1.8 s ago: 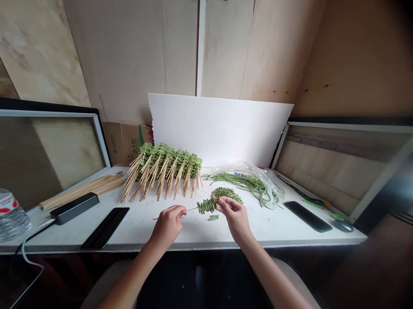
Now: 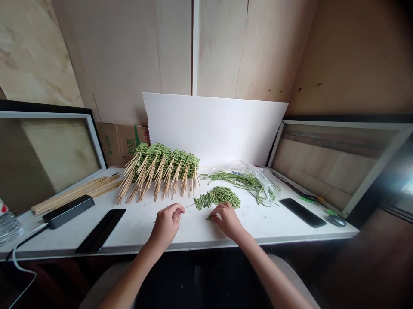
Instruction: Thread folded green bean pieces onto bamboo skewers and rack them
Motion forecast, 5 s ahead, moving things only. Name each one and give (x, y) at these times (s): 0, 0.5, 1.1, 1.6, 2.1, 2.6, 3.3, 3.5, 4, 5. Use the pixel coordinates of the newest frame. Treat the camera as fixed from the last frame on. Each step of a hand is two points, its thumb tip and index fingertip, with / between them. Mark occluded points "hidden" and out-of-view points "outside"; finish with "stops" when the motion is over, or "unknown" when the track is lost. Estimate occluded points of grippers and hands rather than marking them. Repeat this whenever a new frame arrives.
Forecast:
short green bean piece: (210, 218) (214, 206) (215, 198) (214, 199) (215, 199) (213, 200) hidden hidden hidden hidden
right hand: (214, 217)/(209, 216) (214, 207)/(212, 207) (221, 196)/(218, 195) (219, 197)/(216, 197) (218, 198)/(216, 196) (216, 199)/(214, 198) (211, 214)/(210, 215) (212, 214)/(211, 216) (218, 200)/(217, 200) (218, 197)/(215, 198)

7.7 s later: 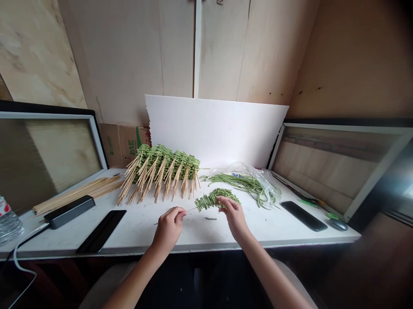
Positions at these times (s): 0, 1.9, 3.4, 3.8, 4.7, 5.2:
bamboo skewer loaded with bean pieces: (202, 203) (145, 152) hidden hidden hidden hidden
left hand: (182, 212)/(185, 216) (150, 155)/(149, 158) (106, 188)/(103, 185) unknown
right hand: (222, 197)/(217, 198) (231, 220)/(227, 217) unknown

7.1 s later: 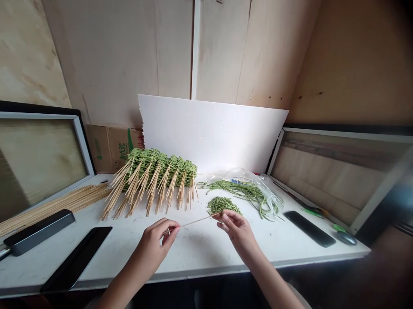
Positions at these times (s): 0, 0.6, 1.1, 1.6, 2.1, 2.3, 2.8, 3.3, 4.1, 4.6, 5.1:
bare bamboo skewer: (185, 225) (187, 226) (186, 227) (184, 228) (185, 227) (185, 227) (184, 229) (184, 228) (186, 231) (187, 232) (189, 237)
left hand: (179, 229)/(180, 232) (180, 231)/(181, 234) (178, 231)/(180, 234) (178, 232)/(179, 236) (178, 231)/(179, 234) (177, 233)/(178, 236) (176, 233)/(176, 239) (175, 233)/(176, 235) (178, 238)/(181, 240) (180, 236)/(183, 239) (181, 243)/(188, 244)
right hand: (224, 216)/(222, 213) (225, 215)/(220, 214) (225, 217)/(220, 217) (223, 219)/(218, 219) (227, 215)/(223, 216) (225, 217)/(221, 218) (223, 220)/(220, 222) (223, 217)/(219, 218) (223, 218)/(221, 222) stops

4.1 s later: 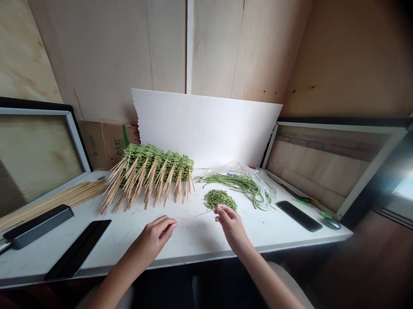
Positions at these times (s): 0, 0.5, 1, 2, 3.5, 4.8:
short green bean piece: (217, 209) (219, 207) (216, 210) (227, 200) (218, 207) (188, 216)
right hand: (218, 208)/(216, 211) (220, 205)/(219, 209) (218, 207)/(218, 212) (228, 200)/(225, 203) (221, 206)/(218, 205) (214, 209)/(209, 207)

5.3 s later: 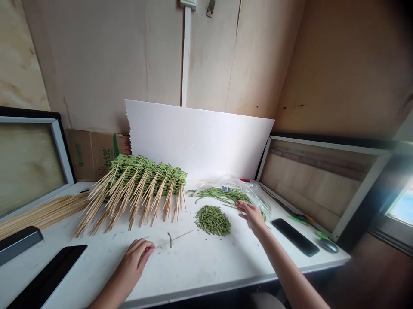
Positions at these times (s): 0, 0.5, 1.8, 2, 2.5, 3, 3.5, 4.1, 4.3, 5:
bare bamboo skewer: (164, 244) (173, 234) (164, 241) (164, 243) (151, 274) stops
short green bean piece: (170, 239) (175, 236) (171, 239) (170, 240) (165, 250) (154, 272) (154, 272) (154, 272) hidden hidden
long green bean: hidden (231, 191) (230, 180) (229, 169) (192, 207) (186, 234) (183, 239) (178, 241) (176, 245) (177, 256)
left hand: (154, 248)/(154, 253) (152, 248)/(155, 250) (153, 246)/(156, 251) (152, 246)/(155, 251) (167, 238)/(168, 218) (155, 228)/(161, 228) (168, 249)/(170, 228) (172, 241)/(176, 239) (175, 246)/(179, 245) (180, 249)/(179, 260)
right hand: (239, 203)/(237, 202) (231, 193)/(231, 193) (232, 181)/(230, 181) (233, 171)/(231, 170) (200, 207)/(196, 204) (194, 236)/(189, 236) (188, 237)/(186, 237) (183, 248)/(182, 241) (182, 251)/(179, 246) (179, 254)/(180, 257)

